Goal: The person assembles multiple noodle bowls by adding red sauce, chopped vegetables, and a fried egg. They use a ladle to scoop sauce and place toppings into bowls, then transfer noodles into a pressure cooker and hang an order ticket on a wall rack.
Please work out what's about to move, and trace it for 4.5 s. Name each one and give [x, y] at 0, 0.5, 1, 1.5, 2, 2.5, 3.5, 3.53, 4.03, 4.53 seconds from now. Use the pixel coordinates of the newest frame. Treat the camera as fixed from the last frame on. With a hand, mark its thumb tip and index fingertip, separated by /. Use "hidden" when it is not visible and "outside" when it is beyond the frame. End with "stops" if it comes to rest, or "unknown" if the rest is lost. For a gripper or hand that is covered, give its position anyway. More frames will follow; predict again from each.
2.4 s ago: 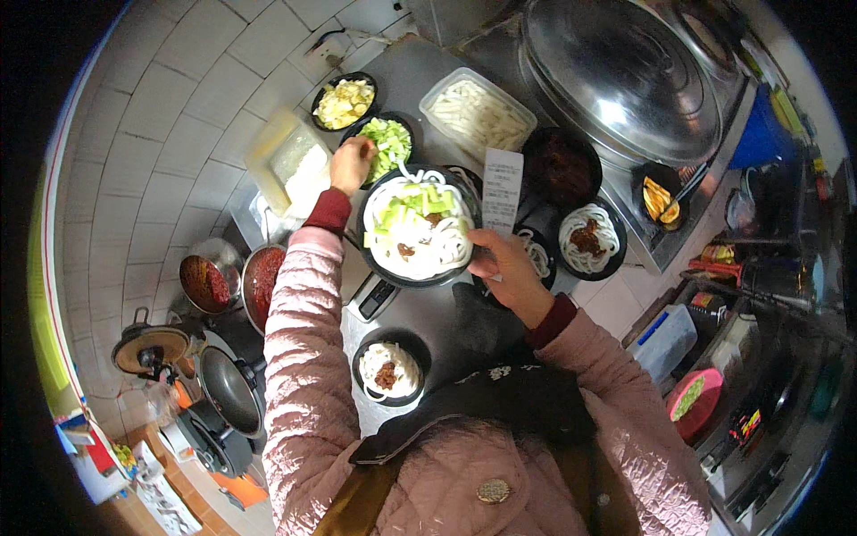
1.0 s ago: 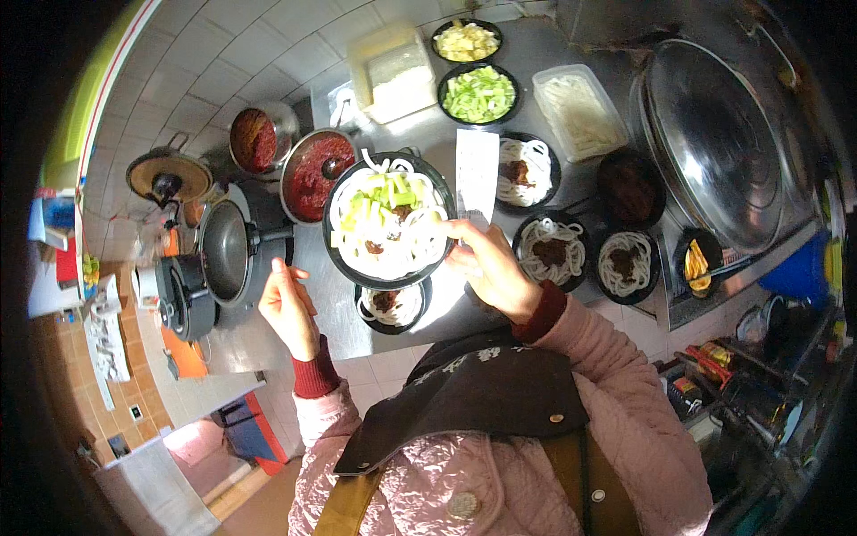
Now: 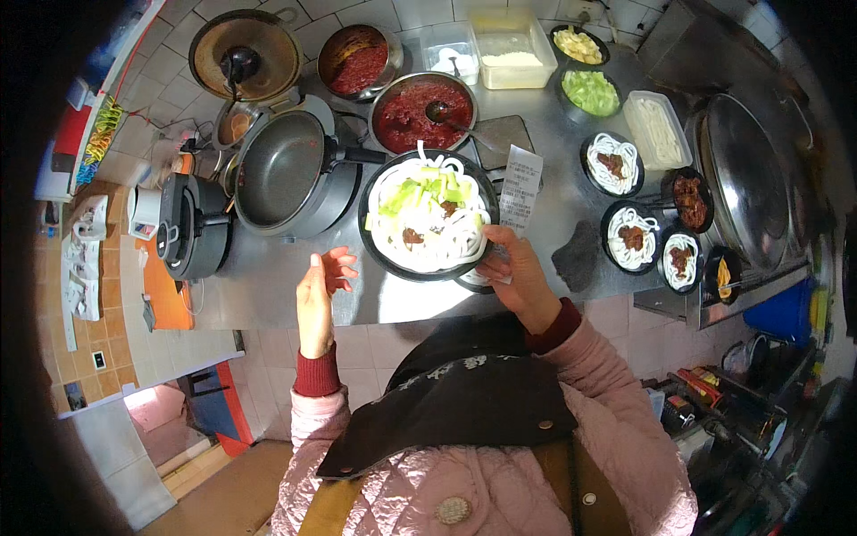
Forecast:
large black bowl: [428, 214] [437, 198] [477, 162] [526, 133] [548, 138] [542, 138] stops
thick white noodles with chopped greens: [427, 212] [436, 195] [476, 161] [525, 131] [548, 137] [541, 136] stops
white paper order ticket: [518, 192] [528, 179] [561, 149] [602, 136] [618, 146] [612, 146] stops
metal sauce ladle: [446, 118] [446, 118] [446, 118] [446, 118] [446, 120] [424, 124] [446, 128] [445, 128] [442, 129] [429, 128]
left hand: [314, 255]/[347, 252] [381, 250]/[400, 258] [437, 245]/[459, 258] [403, 142]/[398, 150] [488, 157]/[500, 159] [410, 165]/[408, 166] [428, 164]/[432, 167] [429, 162]/[432, 166] [415, 164]/[429, 165] [412, 165]/[414, 165]
right hand: [491, 228]/[487, 232] [497, 216]/[493, 216] [536, 179]/[530, 185] [575, 157]/[572, 159] [596, 167]/[590, 168] [590, 166]/[583, 165] stops

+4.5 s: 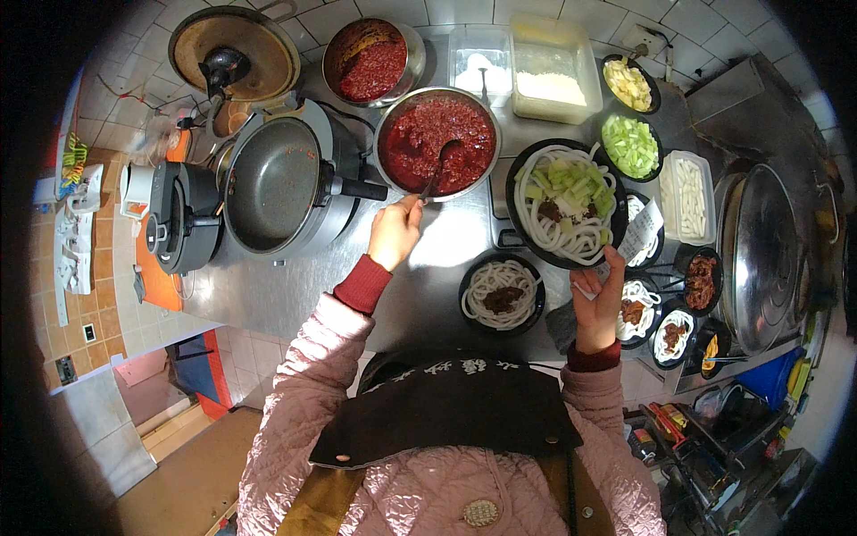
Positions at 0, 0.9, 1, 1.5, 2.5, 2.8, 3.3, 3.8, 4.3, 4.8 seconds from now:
large black bowl: [566, 204] [564, 203] [563, 202] [546, 192] [381, 145] [375, 161] [327, 166] [284, 174] [274, 154] [323, 139]
thick white noodles with chopped greens: [566, 201] [564, 200] [563, 199] [547, 191] [389, 138] [393, 152] [347, 155] [284, 187] stops
white paper order ticket: [640, 232] [638, 229] [637, 227] [623, 217] [460, 142] [445, 161] [376, 154] [255, 154] [246, 155] [372, 146]
metal sauce ladle: [443, 161] [450, 177] [455, 178] [434, 158] [241, 153] [254, 203] [240, 211] [241, 205] [255, 204] [229, 200]
left hand: [417, 202]/[420, 199] [408, 218]/[422, 216] [405, 218]/[420, 216] [378, 192]/[394, 192] [197, 229]/[218, 218] [261, 278]/[255, 255] [257, 270]/[252, 260] [264, 265]/[257, 252] [268, 270]/[261, 254] [232, 255]/[242, 247]
right hand: [608, 251]/[600, 242] [608, 248]/[601, 246] [606, 246]/[601, 246] [592, 235]/[589, 235] [424, 165]/[430, 166] [411, 184]/[414, 182] [350, 184]/[363, 188] [267, 186]/[273, 144] [254, 193]/[259, 144] [347, 158]/[358, 169]

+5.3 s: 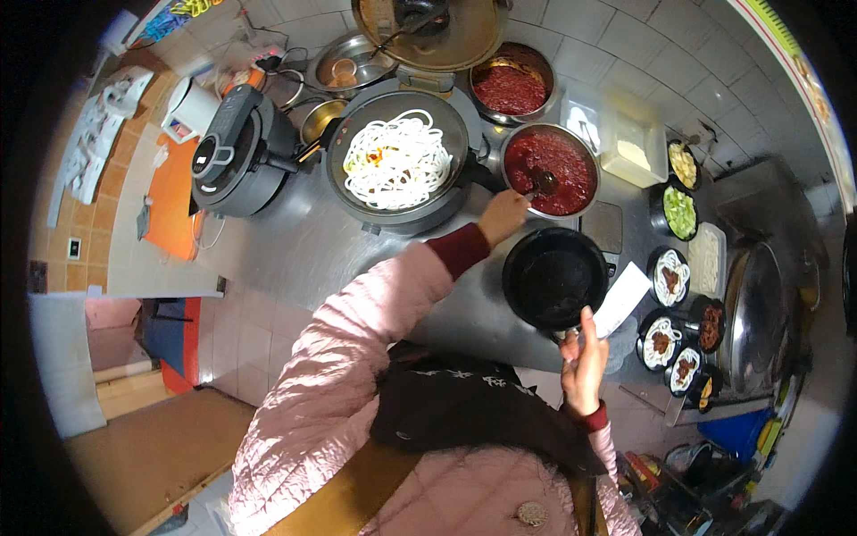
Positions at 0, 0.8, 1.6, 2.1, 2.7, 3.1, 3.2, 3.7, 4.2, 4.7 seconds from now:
large black bowl: [554, 279] [464, 275] stops
white paper order ticket: [620, 299] [524, 320] [519, 364] [516, 338] [513, 341] [510, 344] [506, 343] [513, 316] [505, 159] [477, 151]
small translucent plastic cup: [344, 71] [342, 73] [373, 81] [350, 63] [372, 143] [357, 72] [347, 65] stops
hinged cooker lid with control panel: [428, 21] [428, 21] [428, 21] [428, 21] [428, 21] [428, 21] [428, 21] [428, 22] [381, 142] [388, 151]
left hand: [533, 201]/[522, 208] [335, 77]/[330, 76] [370, 77]/[364, 81] [345, 59]/[337, 67] [372, 128]/[371, 124] [350, 73]/[347, 70] [345, 63]/[340, 63] outside/[366, 2] [330, 211]/[334, 202] [378, 233]/[381, 233]
right hand: [586, 313]/[585, 324] [500, 321]/[492, 336] [486, 360]/[487, 357] [481, 337]/[484, 333] [475, 342]/[479, 334] [471, 345]/[473, 336] [469, 344]/[471, 335] [473, 317]/[477, 309] [466, 187]/[471, 170] [453, 191]/[459, 168]

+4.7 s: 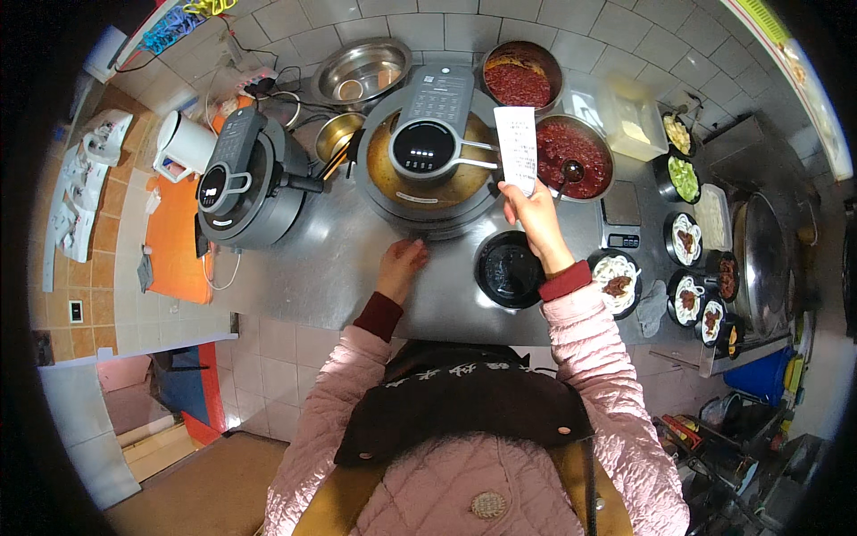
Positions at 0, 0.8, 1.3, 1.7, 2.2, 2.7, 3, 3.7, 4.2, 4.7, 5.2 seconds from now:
left hand: [418, 242]/[417, 242] [406, 240]/[424, 247] [405, 240]/[429, 246] [406, 240]/[429, 246] [406, 240]/[429, 246] [404, 239]/[431, 245] [401, 240]/[425, 247] [425, 253]/[420, 246] stops

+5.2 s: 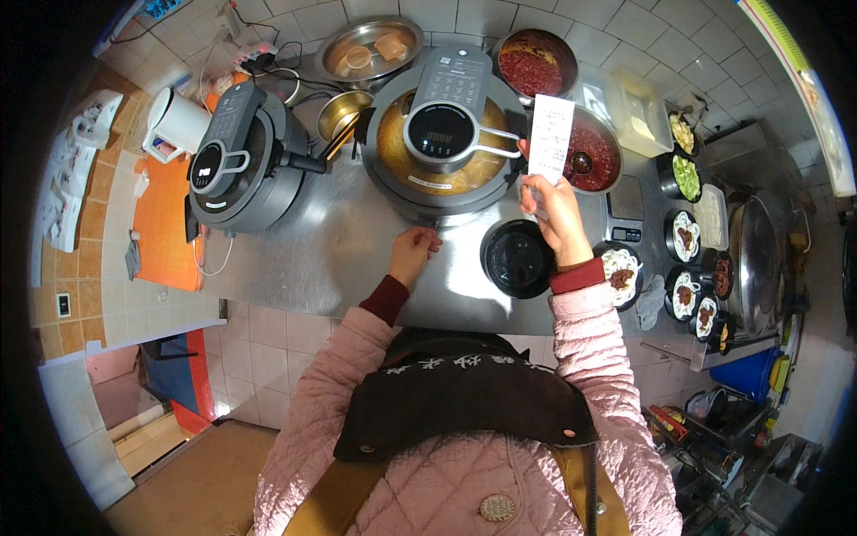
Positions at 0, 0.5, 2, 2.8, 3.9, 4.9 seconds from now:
white paper order ticket: [549, 137] [559, 142] [400, 203] [174, 184] [183, 131] [123, 242]
red sticker: hidden hidden hidden hidden [177, 160] [110, 193]
left hand: [428, 234]/[435, 237] [429, 259]/[433, 262] [360, 209]/[370, 204] [170, 188]/[170, 184] [168, 165]/[171, 164] [94, 231]/[98, 212]
right hand: [526, 181]/[519, 149] [535, 196]/[519, 146] [385, 245]/[372, 257] [162, 204]/[164, 202] [170, 145]/[174, 141] [102, 232]/[105, 217]

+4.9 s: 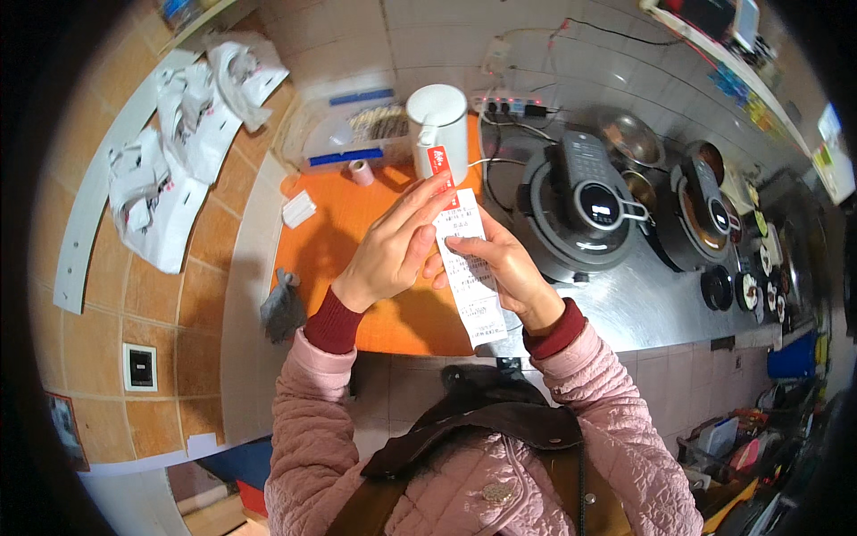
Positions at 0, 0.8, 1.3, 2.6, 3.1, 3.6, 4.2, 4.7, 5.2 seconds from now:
white paper order ticket: [469, 268] [684, 136] [672, 112] [674, 98] stops
red sticker: [442, 176] [708, 76] [696, 57] [697, 65] stops
left hand: [431, 227]/[450, 193] [720, 116]/[731, 94] [688, 65]/[706, 51] [665, 317]/[679, 301] [667, 324]/[681, 311] [647, 332]/[652, 325] [649, 272]/[652, 275] [641, 285]/[643, 286] [698, 264]/[702, 268]
right hand: [455, 236]/[439, 213] [708, 98]/[695, 91] [694, 78]/[681, 75] unknown

